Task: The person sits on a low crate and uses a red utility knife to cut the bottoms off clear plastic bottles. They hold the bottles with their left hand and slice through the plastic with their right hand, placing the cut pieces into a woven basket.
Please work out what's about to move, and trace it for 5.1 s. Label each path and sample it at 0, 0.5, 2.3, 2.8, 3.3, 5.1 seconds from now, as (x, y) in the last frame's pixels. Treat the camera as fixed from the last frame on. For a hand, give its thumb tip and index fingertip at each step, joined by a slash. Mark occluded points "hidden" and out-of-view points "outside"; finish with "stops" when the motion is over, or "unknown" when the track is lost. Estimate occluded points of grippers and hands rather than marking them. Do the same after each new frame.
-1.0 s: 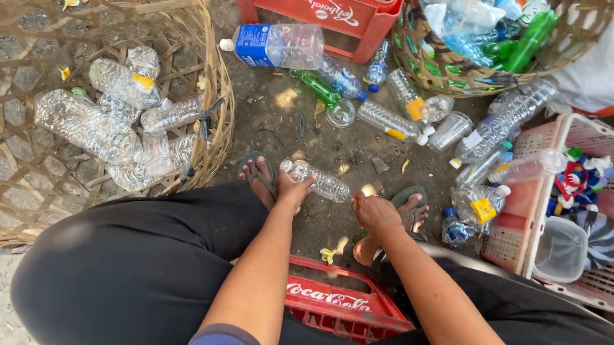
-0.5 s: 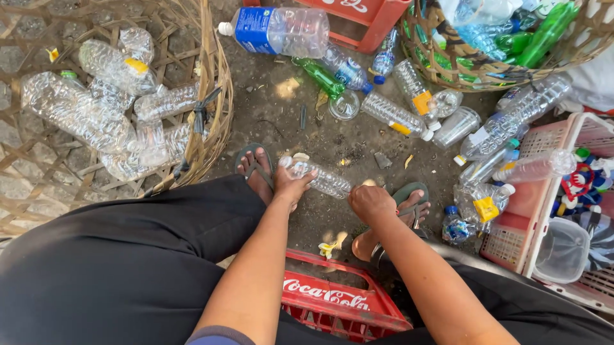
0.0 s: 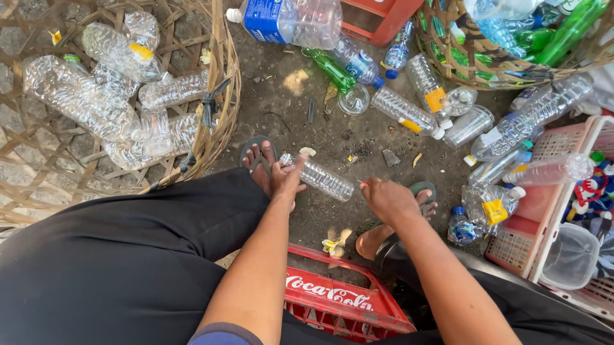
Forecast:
small clear plastic bottle: (319, 178) (321, 173) (335, 206) (338, 212) (367, 244) (367, 244)
red utility knife: (362, 184) (338, 187) (484, 161) (559, 236) outside outside
left hand: (305, 155)/(286, 164) (303, 174)/(308, 158) (320, 207)/(326, 189) (323, 204)/(326, 200) (348, 213)/(341, 192) (395, 172)/(294, 102)
right hand: (365, 186)/(376, 193) (339, 186)/(349, 189) (490, 169)/(501, 179) unknown

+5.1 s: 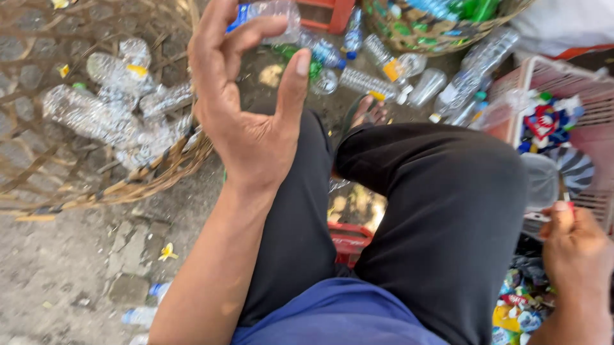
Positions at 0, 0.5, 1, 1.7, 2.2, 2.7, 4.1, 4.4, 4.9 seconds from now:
small clear plastic bottle: (346, 183) (346, 183) (346, 183) (330, 175) (341, 116) outside (41, 134) stops
red utility knife: (569, 206) (603, 225) outside (547, 146) (485, 152) (442, 140) (419, 178) (424, 181) (423, 181)
left hand: (304, 56)/(227, 1) (291, 61)/(221, 12) (426, 158)/(428, 107) (314, 187)/(311, 166) (325, 132)/(319, 123) (30, 41)/outside (433, 218)/(442, 186) (437, 228)/(442, 200) (429, 224)/(441, 197)

